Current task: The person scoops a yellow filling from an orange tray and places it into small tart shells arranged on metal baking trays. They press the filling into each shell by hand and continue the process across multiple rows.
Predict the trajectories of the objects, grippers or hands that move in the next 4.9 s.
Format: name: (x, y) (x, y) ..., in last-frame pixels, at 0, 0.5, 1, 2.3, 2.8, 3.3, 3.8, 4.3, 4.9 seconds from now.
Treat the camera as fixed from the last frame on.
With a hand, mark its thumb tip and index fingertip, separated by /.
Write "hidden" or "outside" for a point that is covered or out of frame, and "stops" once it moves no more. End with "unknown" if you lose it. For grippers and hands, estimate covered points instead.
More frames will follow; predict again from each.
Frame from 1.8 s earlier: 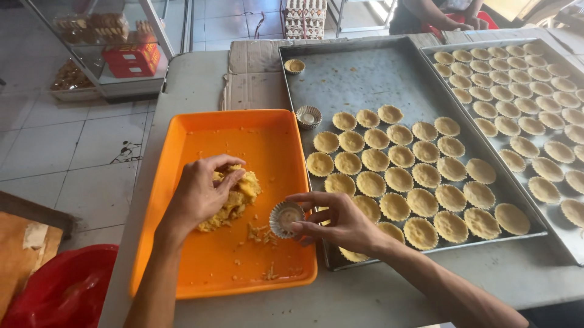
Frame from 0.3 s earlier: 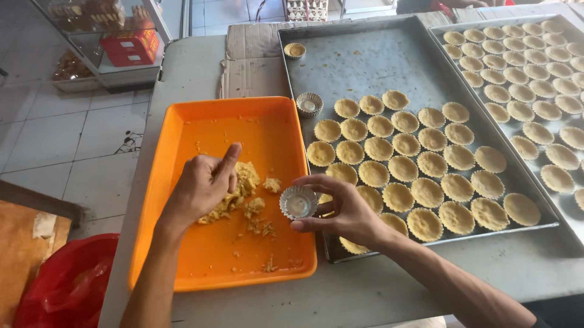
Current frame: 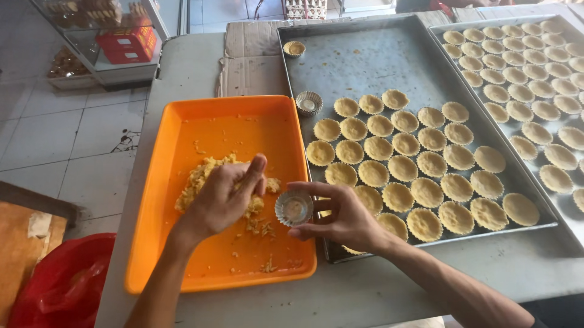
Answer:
fluted metal tart mold: (294, 209) (301, 209) (307, 203) hidden (258, 74) (280, 178) (302, 173) (309, 177) (300, 191)
small portion of yellow dough: hidden (295, 201) (299, 203) (205, 152) (192, 157) (255, 151) (298, 173) (309, 176) (299, 191)
left hand: (262, 163)/(260, 209) (304, 212)/(317, 189) (301, 219)/(328, 180) (188, 137)/(210, 143) (196, 140)/(209, 139) (251, 156)/(271, 132) (306, 187)/(298, 157) (301, 180)/(308, 162) (305, 191)/(302, 172)
right hand: (293, 236)/(287, 187) (294, 232)/(290, 184) (300, 214)/(290, 193) (267, 67)/(245, 64) (250, 90)/(254, 51) (273, 203)/(272, 155) (297, 201)/(291, 152) (307, 187)/(296, 167) (310, 189)/(296, 173)

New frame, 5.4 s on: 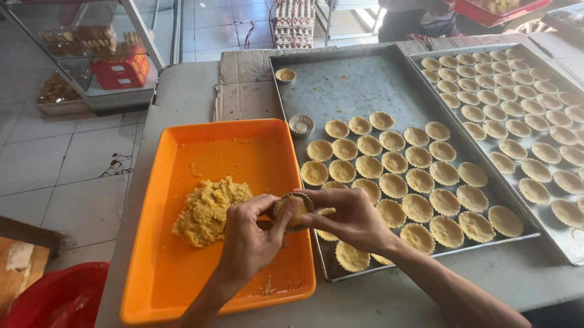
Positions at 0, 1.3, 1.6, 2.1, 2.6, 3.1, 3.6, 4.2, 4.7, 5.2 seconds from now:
fluted metal tart mold: (294, 210) (311, 216) (310, 215) (306, 208) (298, 209) (295, 217) (317, 203) (323, 214) stops
small portion of yellow dough: (294, 211) (310, 217) (309, 216) (306, 209) (298, 208) (294, 215) (317, 200) (323, 211) stops
left hand: (299, 203)/(283, 226) (303, 208)/(312, 221) (303, 207)/(313, 215) (302, 204)/(305, 208) (300, 204)/(299, 217) (301, 217)/(309, 214) (327, 237)/(319, 205) (310, 234)/(322, 221) (321, 237)/(322, 222) (312, 232)/(324, 218)
right hand: (306, 222)/(295, 193) (310, 207)/(300, 201) (308, 207)/(299, 208) (312, 205)/(291, 202) (304, 228)/(298, 185) (314, 236)/(304, 219) (328, 226)/(318, 216) (330, 234)/(336, 223) (339, 233)/(333, 222) (340, 237)/(337, 234)

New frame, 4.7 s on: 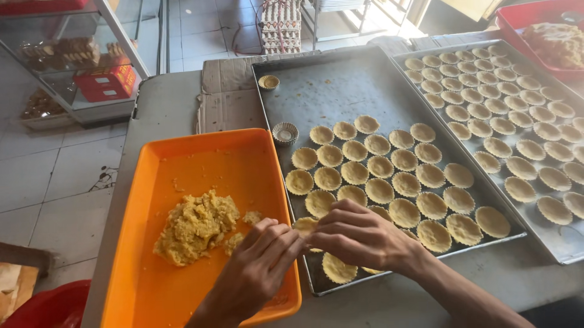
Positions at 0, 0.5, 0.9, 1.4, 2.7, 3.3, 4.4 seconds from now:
fluted metal tart mold: (306, 231) (305, 226) (307, 227) (304, 222) (295, 223) (297, 225) (298, 227)
small portion of yellow dough: (306, 228) (305, 223) (307, 224) (304, 220) (295, 222) (297, 224) (298, 227)
left hand: (301, 253)/(302, 236) (291, 248)/(303, 232) (300, 250)/(309, 231) (301, 249)/(305, 229) (291, 247)/(293, 237) (293, 254)/(298, 239) (288, 255)/(295, 244)
right hand: (318, 248)/(310, 237) (320, 251)/(316, 249) (319, 252)/(316, 248) (319, 246)/(312, 236) (311, 241)/(300, 232) (312, 244)/(301, 236) (313, 245)/(303, 240)

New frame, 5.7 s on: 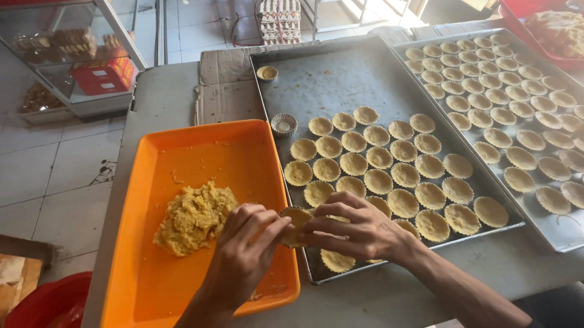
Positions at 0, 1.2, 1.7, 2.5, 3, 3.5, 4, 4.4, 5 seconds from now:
fluted metal tart mold: (295, 227) (300, 215) (294, 219) (296, 217) (297, 219) (296, 220) (295, 223) (298, 222) (292, 222)
small portion of yellow dough: (295, 226) (300, 213) (294, 217) (296, 215) (297, 218) (296, 218) (295, 222) (298, 221) (292, 220)
left hand: (285, 228)/(286, 218) (303, 253)/(301, 225) (289, 247)/(299, 230) (287, 243)/(296, 229) (283, 242)/(291, 232) (287, 240)/(295, 225) (285, 249)/(293, 236) (282, 242)/(290, 228) (286, 244)/(289, 234)

